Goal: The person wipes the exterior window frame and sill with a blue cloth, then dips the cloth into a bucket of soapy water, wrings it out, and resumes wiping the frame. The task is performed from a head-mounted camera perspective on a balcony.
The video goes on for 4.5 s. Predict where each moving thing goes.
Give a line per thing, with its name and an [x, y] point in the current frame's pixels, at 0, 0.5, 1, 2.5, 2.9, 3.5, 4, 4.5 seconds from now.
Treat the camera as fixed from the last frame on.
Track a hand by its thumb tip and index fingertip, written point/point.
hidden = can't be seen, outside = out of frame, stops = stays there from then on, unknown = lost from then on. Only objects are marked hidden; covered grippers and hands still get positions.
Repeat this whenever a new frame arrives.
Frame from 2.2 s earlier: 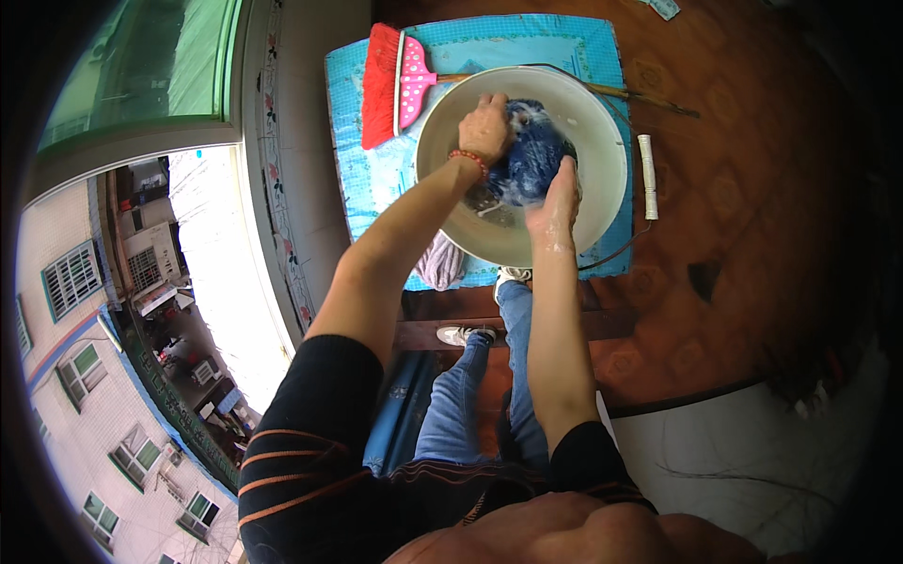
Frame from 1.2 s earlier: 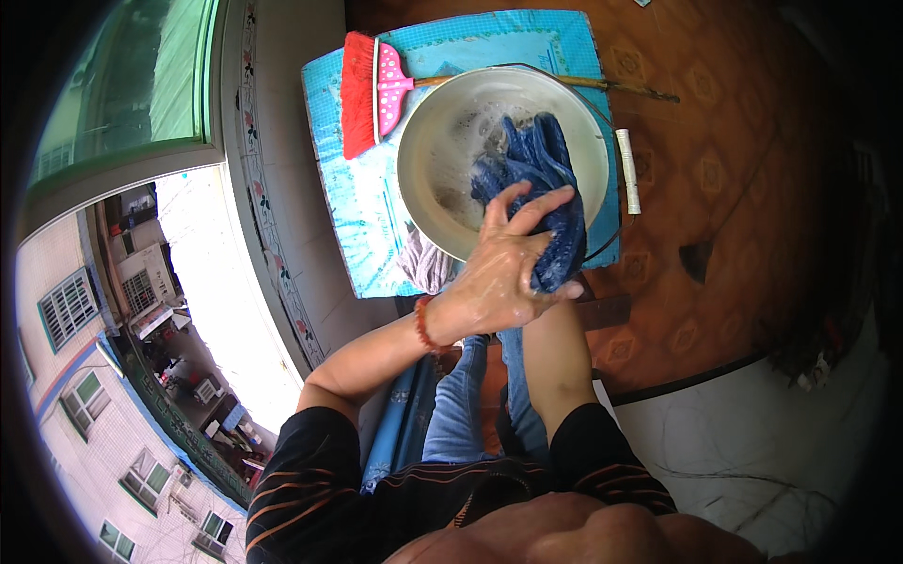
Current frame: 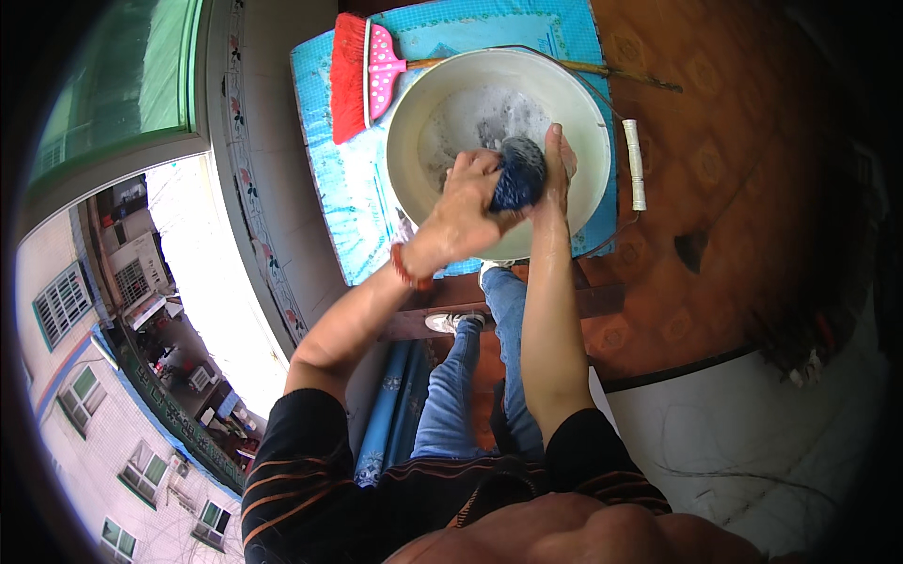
dark blue cloth: [519, 172] [543, 134] [503, 138] [484, 164] [489, 103] [492, 158] [480, 152] [479, 149]
left hand: [523, 215]/[521, 182] [551, 112]/[526, 101] [456, 180]/[454, 169] [468, 179]/[477, 170] [491, 147]/[519, 84] [489, 205]/[487, 171] [473, 86]/[504, 103] [518, 135]/[506, 123]
right hand: [557, 126]/[540, 130] [535, 128]/[519, 121] [520, 123]/[545, 113] [543, 121]/[541, 115] [536, 115]/[487, 104] [512, 137]/[480, 133] [494, 140]/[453, 149] [463, 139]/[447, 151]

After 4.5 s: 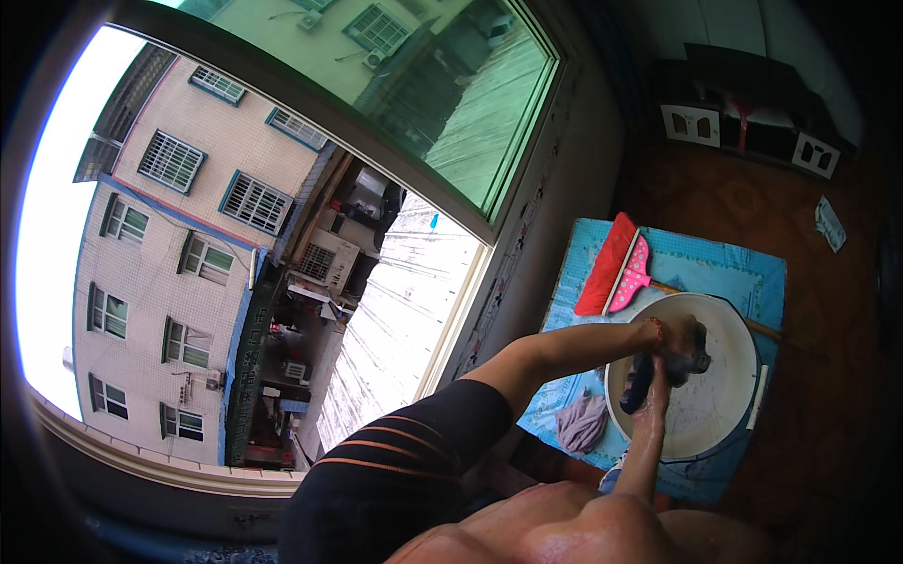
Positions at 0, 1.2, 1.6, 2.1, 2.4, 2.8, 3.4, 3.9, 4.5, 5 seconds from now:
dark blue cloth: [663, 364] [640, 350] [669, 378] [663, 356] [667, 357] [648, 364] [653, 370] [664, 359] [664, 382] [562, 366]
left hand: [692, 364]/[687, 353] [673, 331]/[674, 334] [689, 365]/[699, 355] [665, 277]/[676, 291] [636, 304]/[683, 294] [689, 317]/[682, 326] [687, 365]/[691, 357] [709, 339]/[708, 307] [695, 374]/[693, 366] [568, 396]/[573, 366]
right hand: [657, 351]/[643, 355] [635, 352]/[618, 352] [644, 349]/[651, 347] [662, 364]/[646, 341] [684, 376]/[659, 339] [656, 352]/[637, 348] [638, 346]/[632, 350] [660, 364]/[648, 358] [639, 366]/[634, 374] [541, 402]/[580, 383]

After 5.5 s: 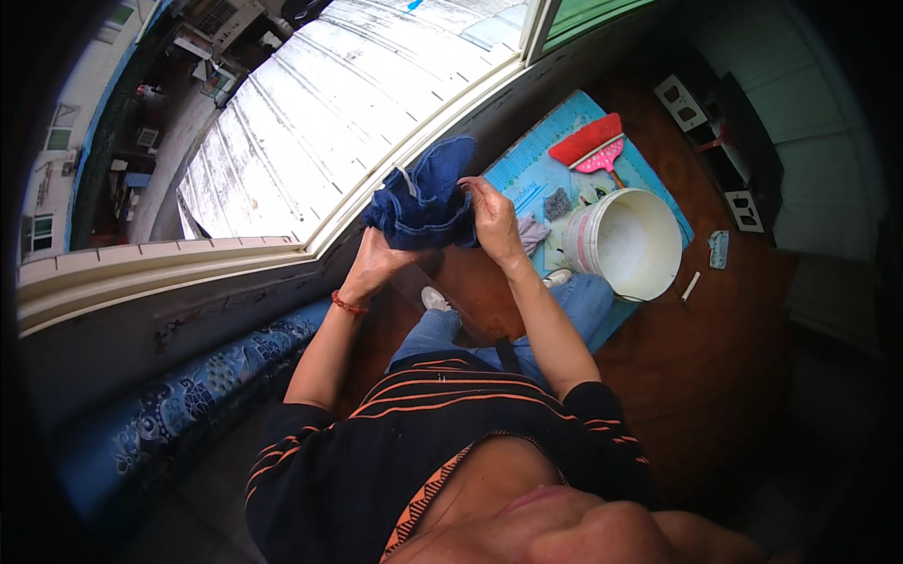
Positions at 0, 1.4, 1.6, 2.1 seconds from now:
dark blue cloth: [425, 200] [287, 200] [378, 233] [400, 106]
left hand: [435, 256]/[429, 215] [217, 181]/[272, 140] [322, 219]/[338, 192] [331, 122]/[354, 86]
right hand: [472, 189]/[461, 185] [336, 158]/[333, 143] [404, 120]/[397, 111] [505, 85]/[462, 66]

